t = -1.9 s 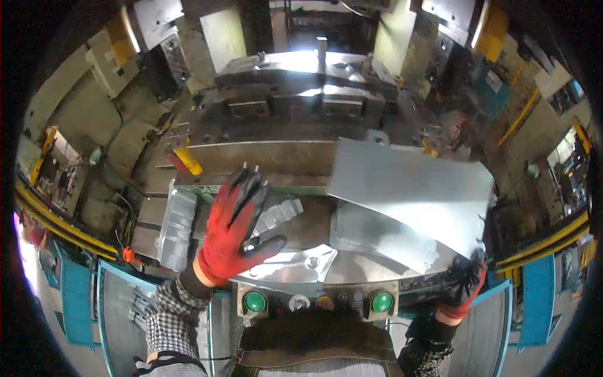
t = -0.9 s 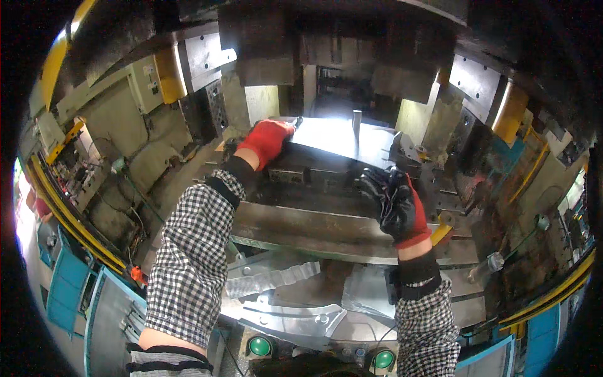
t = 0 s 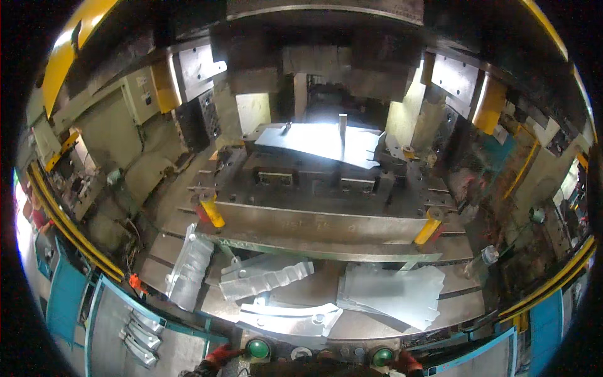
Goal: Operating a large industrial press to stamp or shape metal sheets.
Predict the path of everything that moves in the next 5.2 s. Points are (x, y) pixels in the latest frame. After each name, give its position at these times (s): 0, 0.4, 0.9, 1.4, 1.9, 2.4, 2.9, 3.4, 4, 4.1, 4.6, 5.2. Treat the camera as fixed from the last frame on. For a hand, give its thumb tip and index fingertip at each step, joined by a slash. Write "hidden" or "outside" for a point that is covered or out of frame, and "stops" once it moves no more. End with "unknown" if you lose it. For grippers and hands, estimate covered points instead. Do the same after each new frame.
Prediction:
silver sheet metal panel: (322, 143) (322, 143) (322, 143) (322, 143) (322, 143) (322, 143) (321, 176) (293, 321) stops
silver sheet metal panel: (393, 292) (393, 292) (393, 292) (393, 292) (393, 292) (393, 292) (393, 292) (391, 293) (414, 276) (394, 250) (330, 132) (326, 141)
left hand: (237, 354)/(238, 349) (251, 353)/(242, 345) (254, 350)/(242, 344) (254, 352)/(241, 343) (254, 310)/(256, 306) (312, 146)/(321, 127) (251, 209)/(260, 185) (274, 341)/(282, 330) (285, 322)/(283, 288) (283, 296)/(280, 256) (268, 136)/(278, 124) (264, 141)/(272, 134)
right hand: (383, 354)/(388, 352) (380, 352)/(387, 346) (380, 349)/(386, 341) (380, 348)/(386, 339) (389, 355)/(393, 346) (415, 347)/(412, 345) (423, 329)/(417, 328) (429, 318)/(421, 318) (453, 330)/(454, 315) (448, 310)/(442, 294) (377, 146)/(369, 145) (380, 166)/(366, 159)

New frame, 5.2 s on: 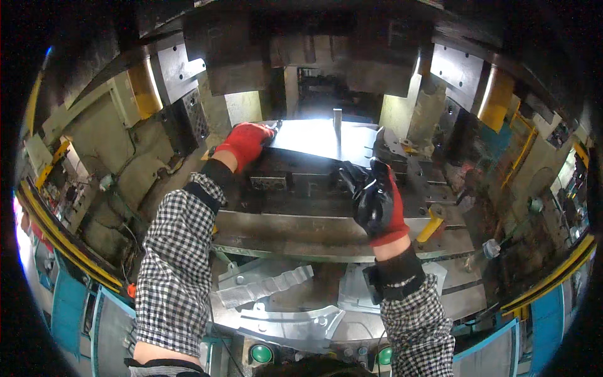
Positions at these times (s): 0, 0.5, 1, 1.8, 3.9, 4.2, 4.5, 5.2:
silver sheet metal panel: (325, 139) (317, 138) (317, 138) (317, 138) (321, 129) (309, 297) (298, 326) (295, 324)
silver sheet metal panel: (363, 287) (363, 287) (363, 287) (363, 287) (363, 287) (397, 290) (436, 290) (375, 197)
left hand: (260, 142)/(269, 135) (269, 327)/(277, 313) (309, 330)/(310, 322) (261, 345)/(258, 338) (294, 152)/(300, 133) (261, 325)/(269, 309) (272, 348)/(280, 339) (263, 283)/(247, 245)
right hand: (384, 167)/(370, 160) (399, 197)/(376, 183) (390, 354)/(405, 348) (381, 358)/(399, 351) (444, 308)/(437, 312) (438, 317)/(435, 314) (464, 332)/(465, 322) (448, 271)/(443, 250)

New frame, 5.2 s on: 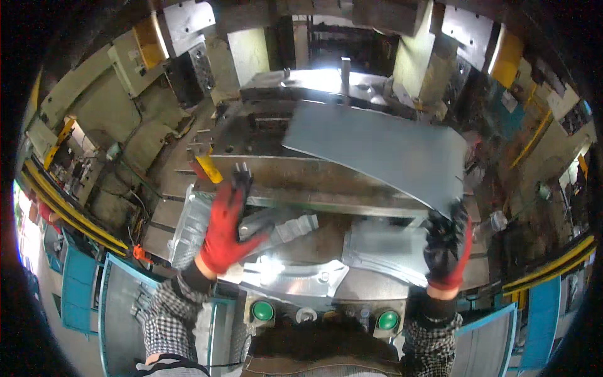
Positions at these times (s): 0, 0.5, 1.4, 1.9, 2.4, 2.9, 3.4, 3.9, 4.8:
silver sheet metal panel: (379, 151) (326, 83) (331, 89) (320, 89) (320, 89) (320, 89) (320, 89) (320, 89) (323, 170)
left hand: (260, 229)/(244, 186) (257, 90)/(266, 78) (261, 100)/(268, 82) (230, 298)/(236, 292) (257, 312)/(251, 307) (257, 311)/(251, 308) (252, 309)/(251, 306) (260, 244)/(267, 229) (247, 206)/(260, 175)
right hand: (453, 225)/(448, 204) (377, 91)/(366, 92) (389, 107)/(374, 102) (419, 277)/(411, 271) (384, 321)/(394, 309) (383, 320)/(397, 306) (382, 321)/(395, 310) (385, 315)/(392, 305) (434, 272)/(441, 269)

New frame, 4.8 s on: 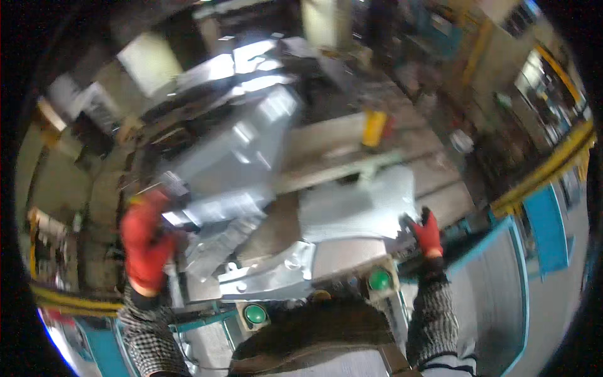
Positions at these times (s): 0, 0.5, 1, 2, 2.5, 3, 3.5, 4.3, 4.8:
silver sheet metal panel: (231, 160) (269, 275) stops
silver sheet metal panel: (358, 205) (358, 205) (358, 205) (361, 209) (363, 209) (372, 196) (385, 178) (217, 69) (214, 75)
left hand: (171, 229)/(164, 196) (260, 306)/(262, 289) (154, 143)/(146, 131) (183, 73)/(174, 75) (139, 121)/(138, 107) (245, 279)/(246, 265) (280, 274)/(266, 231) (160, 106)/(167, 92) (156, 113)/(160, 93)
right hand: (411, 217)/(419, 211) (420, 212)/(419, 208) (419, 209)/(417, 208) (422, 219)/(422, 217) (422, 215)/(421, 210) (440, 199)/(435, 197) (464, 199)/(464, 189) (283, 49)/(271, 56) (293, 63)/(272, 60)

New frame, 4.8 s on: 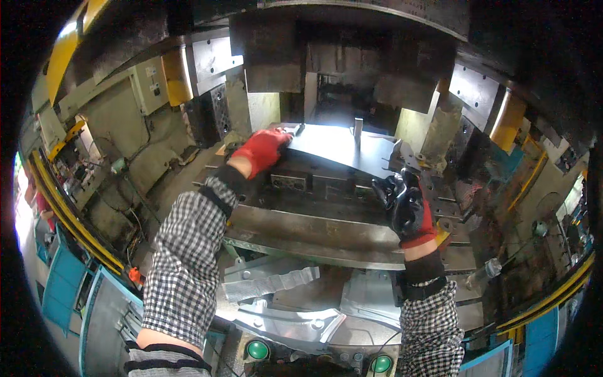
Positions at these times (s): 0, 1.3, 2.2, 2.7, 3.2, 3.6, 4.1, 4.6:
silver sheet metal panel: (339, 148) (353, 152) (353, 152) (353, 152) (367, 158) (309, 324) (296, 323) (296, 323)
silver sheet metal panel: (375, 294) (375, 294) (375, 294) (375, 294) (375, 294) (415, 297) (442, 306) (360, 159)
left hand: (276, 150)/(286, 135) (251, 346)/(249, 339) (243, 335)/(246, 328) (332, 164)/(341, 128) (305, 176)/(315, 156) (268, 341)/(281, 328) (281, 340)/(289, 323) (283, 169)/(297, 145)
right hand: (415, 182)/(402, 172) (382, 361)/(387, 353) (379, 367)/(389, 353) (405, 361)/(408, 357) (435, 329)/(445, 321) (450, 315)/(449, 310) (478, 336)/(481, 324) (432, 197)/(423, 187)

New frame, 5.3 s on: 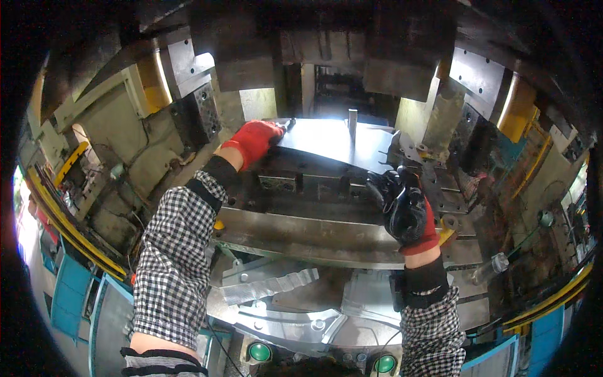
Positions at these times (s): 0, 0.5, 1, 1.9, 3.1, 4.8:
silver sheet metal panel: (372, 294) (372, 294) (372, 294) (372, 294) (372, 294) (435, 308)
left hand: (270, 140)/(279, 133) (222, 310)/(222, 302) (257, 349)/(253, 341) (256, 351)/(247, 333) (316, 147)/(326, 124) (278, 332)/(281, 304)
right hand: (414, 181)/(399, 170) (427, 315)/(422, 308) (364, 372)/(369, 362) (381, 361)/(395, 345) (427, 351)/(430, 345) (472, 331)/(481, 318)

